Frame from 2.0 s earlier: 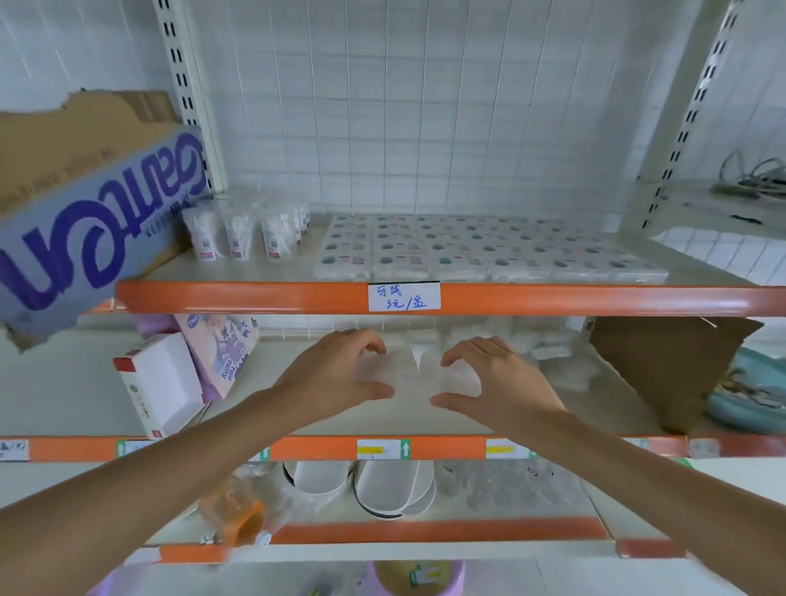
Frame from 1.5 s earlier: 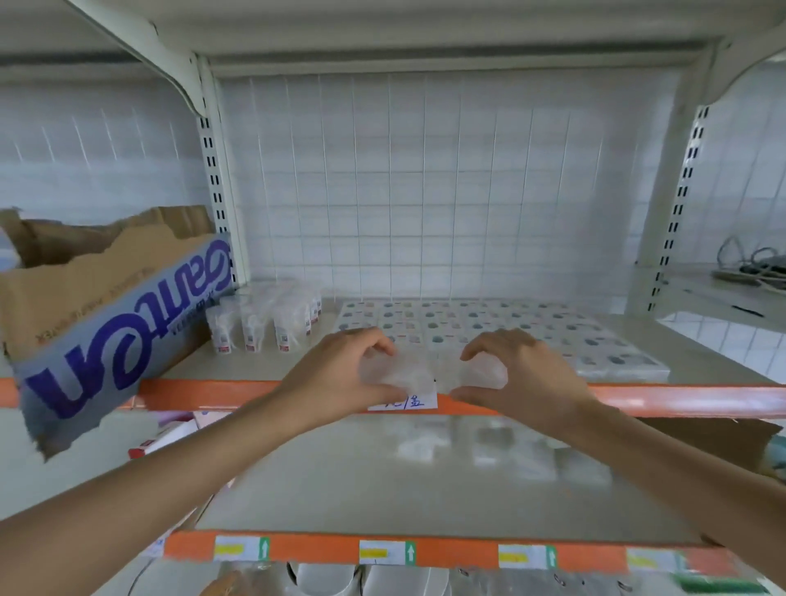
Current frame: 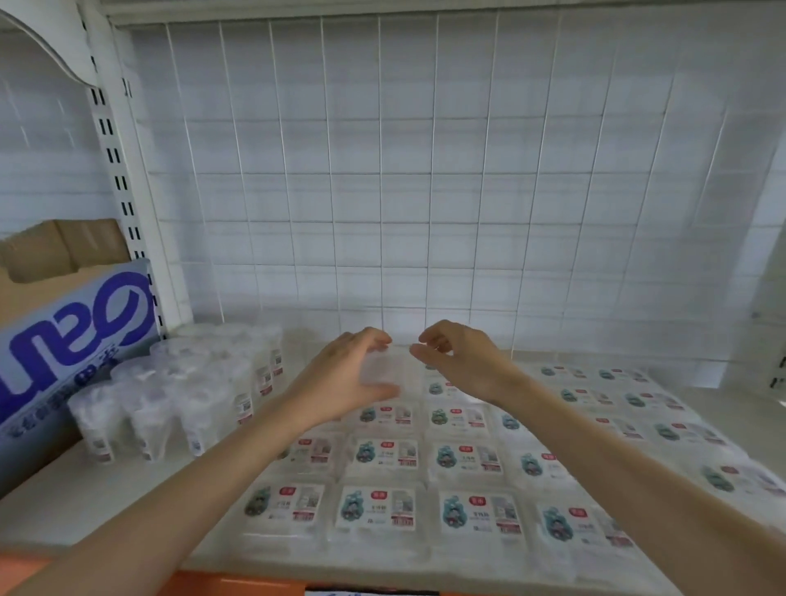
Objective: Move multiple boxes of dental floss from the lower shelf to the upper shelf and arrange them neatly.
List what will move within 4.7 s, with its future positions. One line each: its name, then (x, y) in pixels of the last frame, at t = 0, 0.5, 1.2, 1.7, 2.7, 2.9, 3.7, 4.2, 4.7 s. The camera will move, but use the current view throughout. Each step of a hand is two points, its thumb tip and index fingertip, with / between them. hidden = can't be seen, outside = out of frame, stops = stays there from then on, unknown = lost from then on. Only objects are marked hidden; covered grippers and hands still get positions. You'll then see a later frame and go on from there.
clear plastic dental floss box: (386, 367) (368, 336) (365, 340) (362, 347) (341, 353) (344, 349) (343, 347) (343, 347) (316, 346)
clear plastic dental floss box: hidden (496, 378) (496, 378) (496, 378) (509, 381) (511, 374) (427, 380) (417, 377) (411, 377)
left hand: (403, 391)/(391, 337) (393, 366)/(377, 312) (366, 333)/(371, 345) (363, 333)/(356, 332) (341, 360)/(345, 340) (335, 360)/(355, 345) (332, 359)/(350, 343) (335, 360)/(350, 338) (382, 357)/(385, 364)
right hand: (410, 344)/(418, 336) (402, 331)/(405, 320) (399, 359)/(387, 336) (388, 342)/(395, 331) (435, 350)/(442, 342) (451, 366)/(458, 377) (412, 375)/(423, 350) (397, 374)/(416, 354) (394, 383)/(403, 354)

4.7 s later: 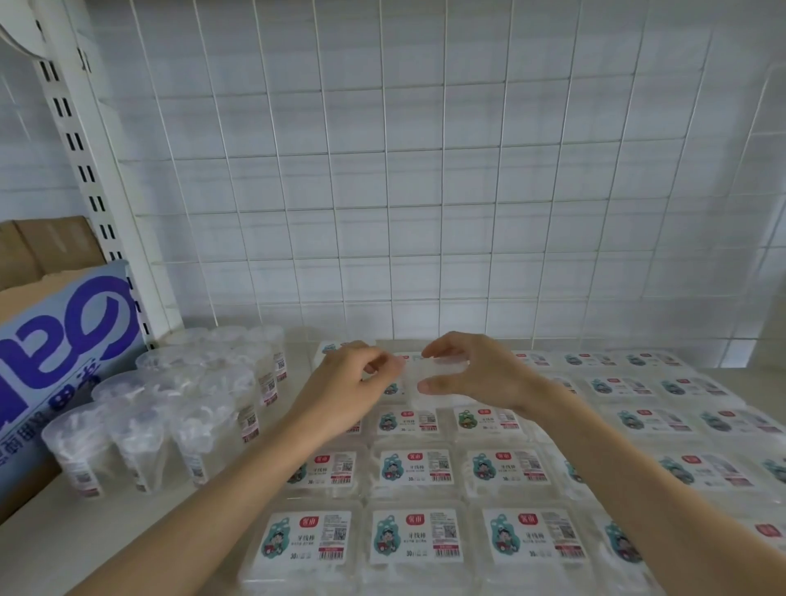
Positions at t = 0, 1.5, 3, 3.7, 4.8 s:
clear plastic dental floss box: (437, 380) (409, 347) (404, 365) (413, 358) (406, 355)
left hand: (400, 358)/(402, 364) (384, 342)/(386, 317) (381, 346)/(381, 343) (397, 393)/(396, 385) (401, 403)/(390, 393)
right hand: (416, 386)/(421, 353) (453, 344)/(431, 327) (408, 387)/(411, 352) (427, 364)/(421, 359) (411, 369)/(410, 330)

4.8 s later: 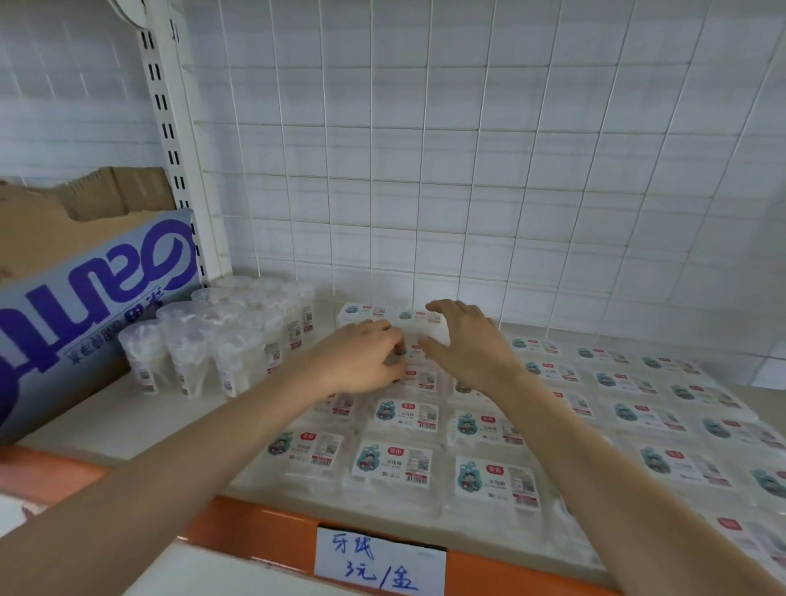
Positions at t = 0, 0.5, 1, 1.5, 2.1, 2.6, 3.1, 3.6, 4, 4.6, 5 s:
clear plastic dental floss box: hidden hidden (424, 537) (424, 537) (424, 537) (424, 537) (430, 546) (414, 575) outside outside outside
clear plastic dental floss box: hidden hidden hidden hidden outside outside (512, 591) outside outside outside outside
left hand: (406, 362)/(399, 353) (400, 387)/(395, 341) (392, 470)/(388, 396) outside/(417, 595) outside (418, 590)/(425, 521) (427, 572)/(436, 523) outside/(406, 562) outside/(397, 586) outside outside
right hand: (420, 334)/(426, 300) (415, 315)/(419, 284) (426, 370)/(439, 322) outside outside outside/(516, 555) (493, 586)/(495, 546) outside/(478, 577) outside outside outside

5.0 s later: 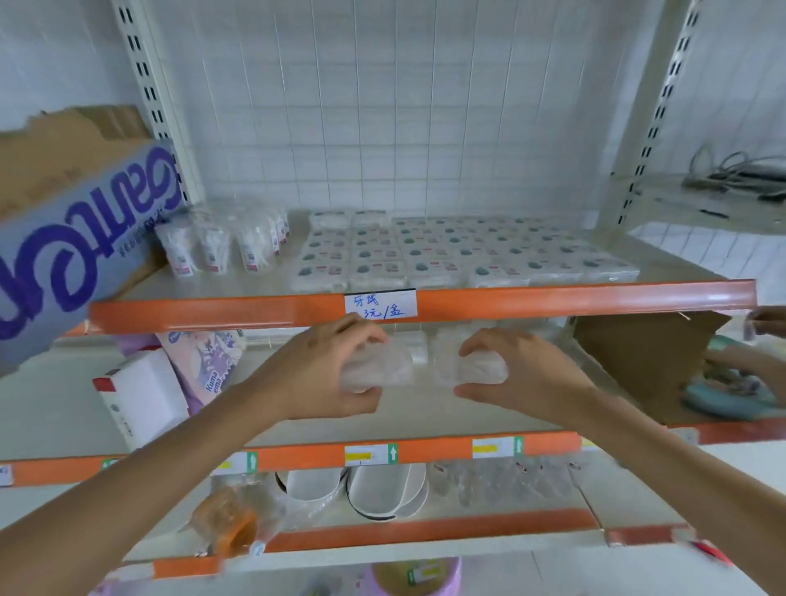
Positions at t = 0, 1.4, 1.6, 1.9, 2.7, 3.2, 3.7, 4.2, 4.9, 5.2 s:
clear plastic dental floss box: (377, 365) (416, 212) (425, 209) (435, 202) (428, 209) (434, 209) (429, 203) (422, 216) (414, 214) (411, 212)
clear plastic dental floss box: (470, 365) (482, 244) stops
left hand: (376, 391)/(382, 346) (427, 222)/(419, 189) (435, 218)/(427, 186) (443, 211)/(436, 175) (421, 190)/(419, 199) (423, 196)/(415, 186) (413, 197)/(418, 191) (392, 190)/(390, 183) (388, 219)/(383, 208) (391, 222)/(383, 210)
right hand: (454, 389)/(459, 353) (466, 191)/(467, 203) (442, 180)/(446, 209) (441, 180)/(443, 202) (440, 212)/(433, 198) (442, 202)/(435, 197) (435, 214)/(437, 185) (434, 220)/(434, 202) (423, 227)/(416, 208) (420, 218)/(414, 206)

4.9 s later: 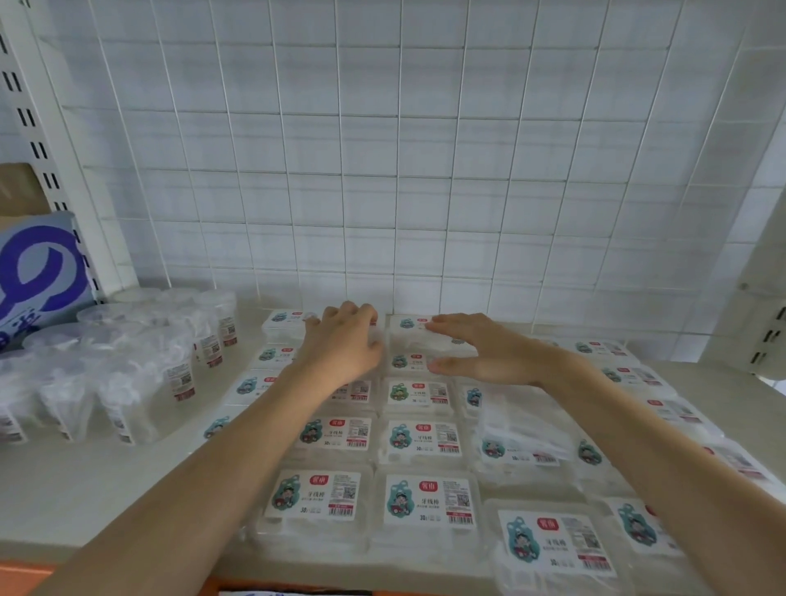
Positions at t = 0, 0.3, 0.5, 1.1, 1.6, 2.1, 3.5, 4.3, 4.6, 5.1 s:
clear plastic dental floss box: (526, 420) (526, 420) (526, 420) (526, 420) (495, 371) (451, 316) (454, 307) (432, 327) (468, 313) (478, 330)
left hand: (377, 337)/(373, 314) (381, 341)/(374, 316) (382, 342)/(373, 316) (488, 436)/(490, 377) (464, 390)/(471, 332) (437, 339)/(423, 285) (437, 315)/(421, 299) (406, 306)/(424, 308) (403, 316)/(413, 303) (412, 353)/(419, 316)
right hand: (426, 365)/(422, 320) (423, 349)/(419, 317) (425, 341)/(419, 315) (481, 341)/(473, 351) (484, 310)/(476, 326) (472, 311)/(465, 316) (468, 313)/(463, 297) (441, 348)/(442, 308) (465, 329)/(477, 299) (479, 346)/(485, 322)

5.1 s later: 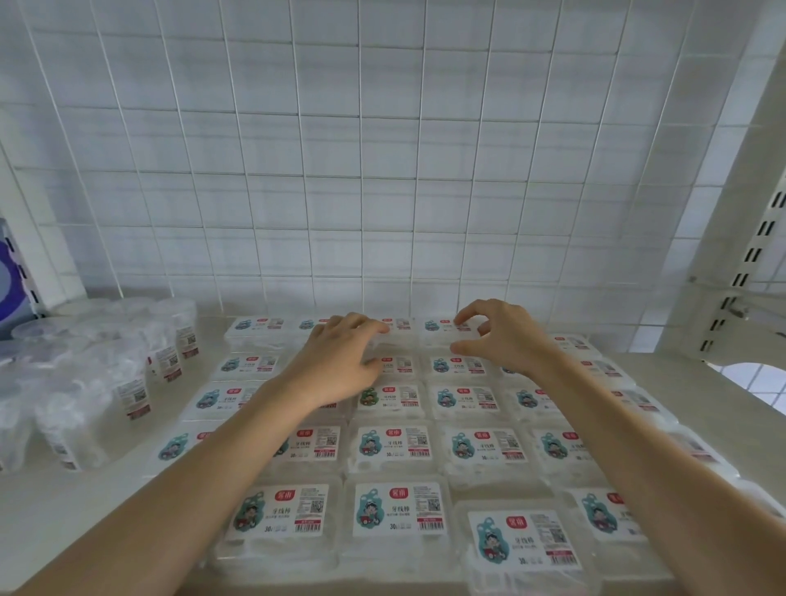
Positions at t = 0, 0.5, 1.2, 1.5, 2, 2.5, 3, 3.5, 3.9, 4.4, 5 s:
clear plastic dental floss box: hidden hidden hidden hidden (381, 568) (381, 568) (381, 568) (389, 537) (385, 568) outside outside
clear plastic dental floss box: hidden hidden hidden hidden outside outside outside (518, 584) outside outside outside
left hand: (382, 357)/(389, 319) (384, 354)/(389, 319) (396, 329)/(390, 290) (425, 403)/(391, 336) outside/(364, 525) outside outside (399, 573)/(388, 512) (373, 586)/(375, 550) outside outside
right hand: (449, 346)/(454, 322) (438, 317)/(450, 305) (448, 305)/(460, 284) (452, 362)/(468, 318) outside/(537, 517) outside outside/(518, 592) outside/(514, 568) outside outside outside

